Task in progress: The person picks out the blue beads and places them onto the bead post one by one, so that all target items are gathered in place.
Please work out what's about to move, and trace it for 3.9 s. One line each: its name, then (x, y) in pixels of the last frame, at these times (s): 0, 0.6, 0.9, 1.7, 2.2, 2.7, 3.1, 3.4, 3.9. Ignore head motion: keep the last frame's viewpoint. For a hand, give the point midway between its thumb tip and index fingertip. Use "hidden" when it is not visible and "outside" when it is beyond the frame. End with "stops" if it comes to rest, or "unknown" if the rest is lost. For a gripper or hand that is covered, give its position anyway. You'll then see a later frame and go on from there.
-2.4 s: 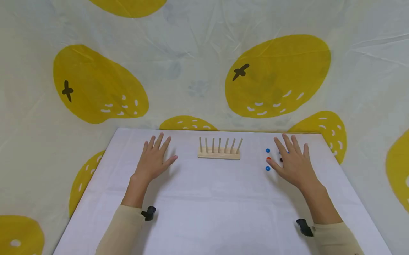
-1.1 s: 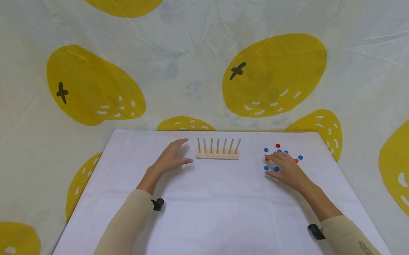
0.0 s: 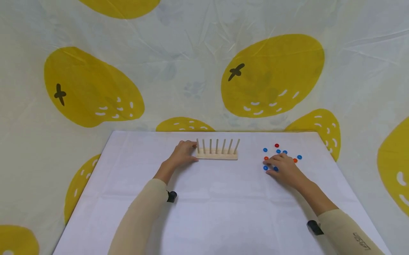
blue bead: (265, 168) (266, 168) (265, 166) (249, 145) (231, 136) (211, 137) (201, 136) (198, 138) (197, 139)
right hand: (270, 168) (270, 170) (270, 168) (254, 148) (236, 138) (216, 138) (204, 138) (201, 140) (201, 141)

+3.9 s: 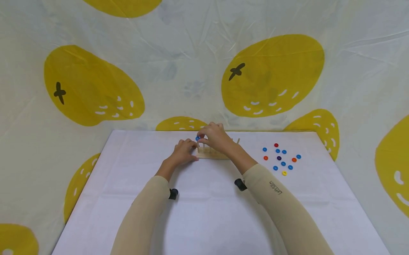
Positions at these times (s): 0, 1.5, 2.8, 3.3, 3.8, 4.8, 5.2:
blue bead: (197, 138) (199, 151) stops
blue bead: (275, 168) (275, 168) (275, 168) (275, 168) (276, 166) (261, 146) (247, 140)
right hand: (201, 140) (214, 138) (278, 163) (280, 169) (281, 168) (265, 149) (251, 142)

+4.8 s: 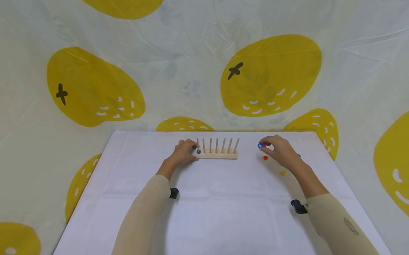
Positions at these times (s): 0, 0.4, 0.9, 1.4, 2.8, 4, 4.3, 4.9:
blue bead: (260, 145) (246, 139) (225, 133) (207, 135) (198, 139) (198, 150) stops
right hand: (264, 148) (250, 141) (229, 136) (211, 137) (202, 141) (244, 138) (263, 143) (290, 158)

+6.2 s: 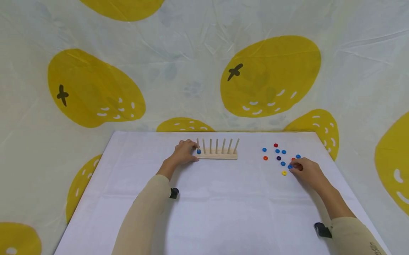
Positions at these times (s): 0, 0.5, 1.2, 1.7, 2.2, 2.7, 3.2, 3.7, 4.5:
blue bead: (290, 167) (288, 161) (263, 144) (237, 135) (217, 134) (204, 135) (198, 138) (198, 140) (199, 149)
right hand: (295, 169) (293, 164) (269, 146) (241, 137) (221, 136) (208, 137) (201, 140) stops

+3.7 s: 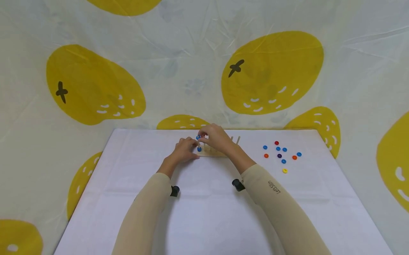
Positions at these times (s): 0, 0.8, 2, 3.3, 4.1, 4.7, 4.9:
blue bead: (198, 137) (199, 147) stops
blue bead: (284, 161) (284, 161) (284, 161) (284, 161) (284, 161) (273, 149) (264, 145)
right hand: (202, 139) (204, 138) (255, 136) (288, 161) (287, 162) (276, 152) (268, 147)

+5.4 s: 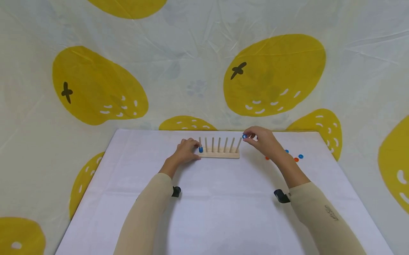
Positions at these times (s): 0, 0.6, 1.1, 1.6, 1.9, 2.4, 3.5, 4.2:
blue bead: (244, 137) (217, 132) (204, 133) (200, 137) (200, 137) (200, 138) (201, 147) (201, 147)
right hand: (248, 138) (221, 134) (208, 135) (203, 139) (203, 139) (204, 140) (248, 136) (294, 147)

